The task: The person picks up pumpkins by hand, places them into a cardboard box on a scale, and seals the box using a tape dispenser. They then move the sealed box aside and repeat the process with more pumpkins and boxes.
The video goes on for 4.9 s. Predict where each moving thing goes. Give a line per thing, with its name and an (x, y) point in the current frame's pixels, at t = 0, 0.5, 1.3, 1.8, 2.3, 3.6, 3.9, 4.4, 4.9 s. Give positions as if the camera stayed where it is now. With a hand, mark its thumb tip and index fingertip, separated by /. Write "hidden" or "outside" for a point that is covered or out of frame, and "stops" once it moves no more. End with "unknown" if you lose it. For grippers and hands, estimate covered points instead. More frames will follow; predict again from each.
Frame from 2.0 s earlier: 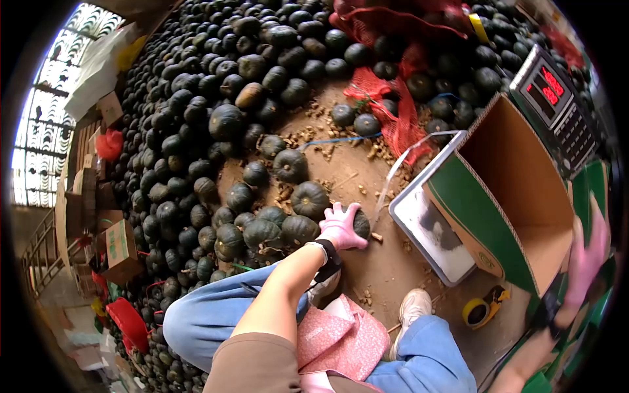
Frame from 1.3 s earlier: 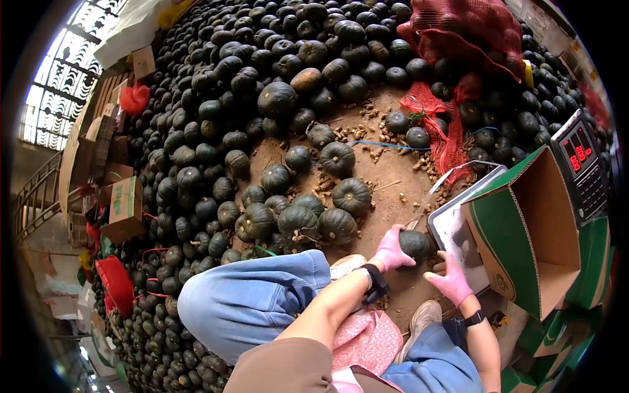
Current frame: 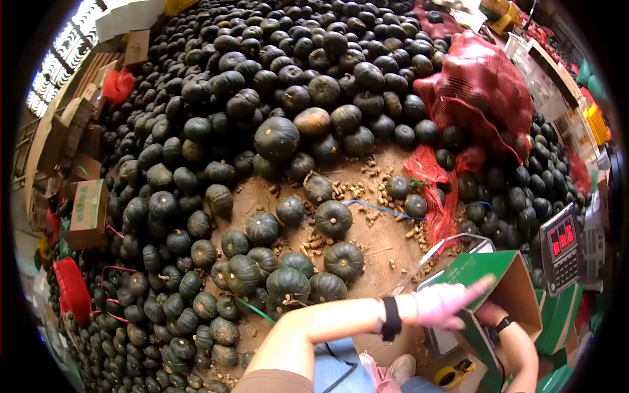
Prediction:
dark green ribbed pumpkin: (344, 260) (344, 260) (333, 272) (511, 311) hidden hidden hidden (488, 331) hidden
dark green round pumpkin: (327, 290) (331, 289) (329, 299) (346, 282) hidden (495, 311) (477, 301) (477, 305) hidden
dark green pumpkin with stem: (288, 286) (288, 286) (288, 286) (288, 286) (288, 286) (351, 283) (354, 289) (364, 307) (386, 310)
left hand: (452, 322)/(483, 274) (325, 300)/(343, 275) (308, 307)/(311, 291) (480, 330)/(483, 323) (343, 301)/(366, 275) (356, 290)/(351, 259) (362, 298)/(358, 265) (367, 302)/(376, 282) (354, 322)/(369, 290)
right hand: (458, 306)/(460, 296) (426, 370)/(439, 335) (335, 280)/(341, 255) (507, 325)/(514, 292) (504, 319)/(503, 298) (500, 313)/(507, 292) (479, 306)/(487, 301) (369, 329)/(396, 298) (380, 324)/(405, 287)

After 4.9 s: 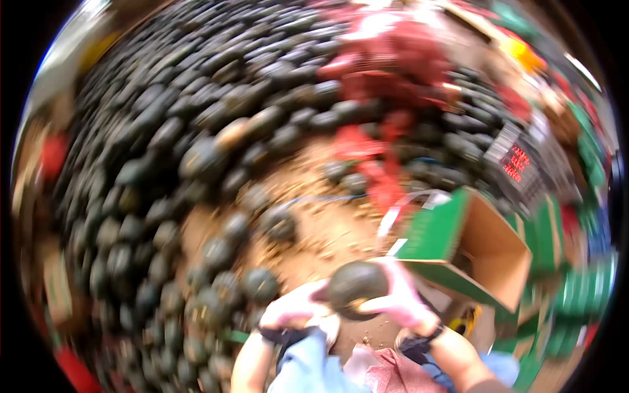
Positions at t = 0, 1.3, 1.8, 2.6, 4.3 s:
dark green pumpkin with stem: (358, 290) hidden hidden (308, 298) (308, 298)
large grey-green pumpkin: hidden hidden hidden (92, 286) (97, 230)
left hand: (331, 312)/(334, 278) outside outside (116, 334)/(113, 328) (99, 234)/(95, 228)
right hand: (356, 305)/(366, 261) (387, 257)/(374, 252) (498, 268)/(488, 238) (345, 263)/(331, 238) (311, 273)/(312, 259)

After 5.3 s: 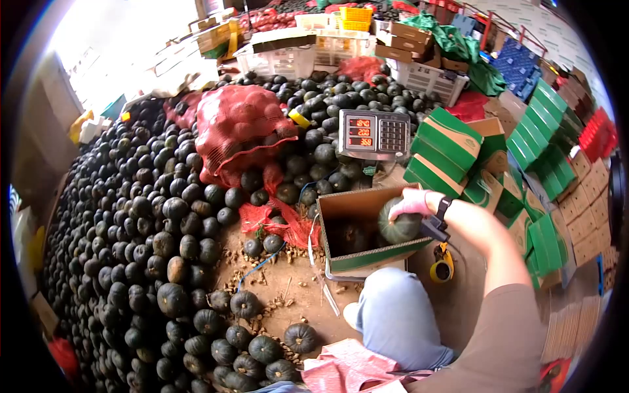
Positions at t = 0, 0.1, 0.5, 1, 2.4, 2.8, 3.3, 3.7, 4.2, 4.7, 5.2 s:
green and tan cardboard box: (371, 229) (371, 229) (383, 225) (377, 227) (383, 235) (376, 237) (368, 229) (368, 229) (370, 245) (380, 235) (322, 271)
yellow tape dispenser: (442, 265) (442, 265) (442, 265) (442, 265) (441, 259) (447, 205) (409, 225) (368, 219) (357, 216) (436, 224) (410, 258)
large grey-green pumpkin: (361, 256) (387, 232) (387, 231) (387, 231) hidden hidden hidden hidden hidden hidden hidden

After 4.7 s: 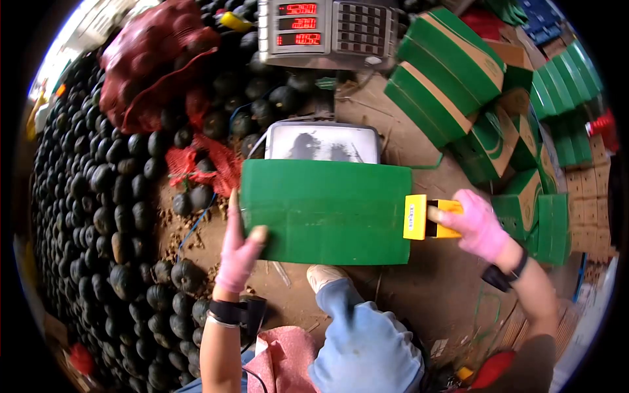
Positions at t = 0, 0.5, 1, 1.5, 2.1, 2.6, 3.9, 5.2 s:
green and tan cardboard box: (326, 212) (261, 235) (297, 169) (299, 161) (314, 164) (322, 167) (310, 181) (292, 164)
yellow tape dispenser: (430, 218) (373, 252) (384, 206) (376, 176) (366, 264) (374, 266) (430, 214) (374, 163)
left hand: (261, 228)/(246, 192) (212, 245)/(217, 238) (269, 231)/(226, 190) (276, 234)/(236, 181) (278, 263)/(227, 203) (317, 244)/(274, 207) (347, 270)/(365, 259) (287, 237)/(222, 175)
right hand: (443, 221)/(426, 210) (380, 247)/(382, 232) (392, 212)/(368, 178) (379, 190)/(370, 152) (373, 268)/(360, 236) (381, 273)/(374, 236) (442, 242)/(430, 209) (389, 175)/(372, 140)

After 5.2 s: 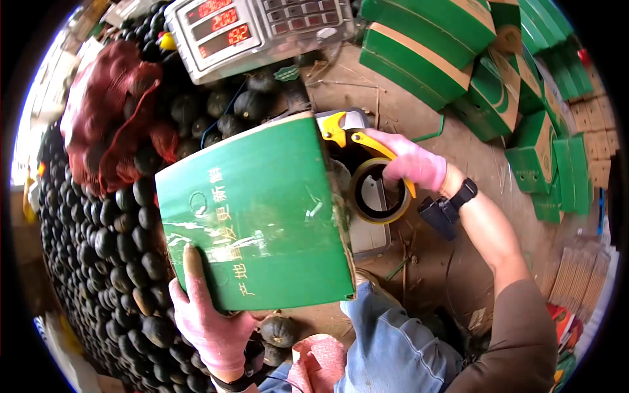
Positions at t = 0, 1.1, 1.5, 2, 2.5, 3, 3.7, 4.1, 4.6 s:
green and tan cardboard box: (258, 214) (309, 199) (300, 139) (294, 149) (321, 157) (359, 198) (572, 166) stops
green and tan cardboard box: (432, 25) (432, 25) (432, 25) (432, 25) (432, 25) (432, 25) (432, 25) outside (443, 4)
yellow tape dispenser: (366, 165) (389, 228) (405, 266) (374, 245) (338, 297) (434, 207) stops
left hand: (279, 298)/(187, 252) (399, 309)/(304, 259) (349, 201)/(302, 123) (335, 178)/(269, 104) (307, 175)/(278, 96) (376, 241)/(371, 184) (419, 248)/(440, 193) (341, 250)/(342, 204) (300, 279)/(291, 233)
right hand: (387, 177)/(357, 136) (402, 240)/(388, 193) (409, 265)/(385, 218) (384, 248)/(357, 209) (361, 296)/(324, 278) (399, 239)/(366, 241) (548, 152)/(536, 148) (460, 19)/(473, 4) (470, 11)/outside

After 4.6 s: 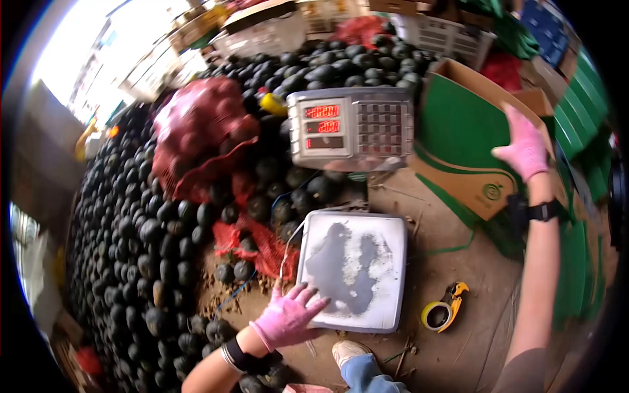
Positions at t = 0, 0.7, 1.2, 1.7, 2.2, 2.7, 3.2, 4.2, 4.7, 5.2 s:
green and tan cardboard box: (477, 142) (376, 246) (352, 237) stops
mottled green pumpkin: hidden hidden (145, 367) (145, 367) (150, 361) (161, 378) (180, 381) (172, 359) stops
dark ribbed pumpkin with stem: hidden hidden (117, 332) (117, 332) (117, 332) (117, 332) (117, 332) (117, 332) (118, 333) (153, 362)
right hand: (499, 145)/(504, 99) (399, 314)/(393, 297) unknown

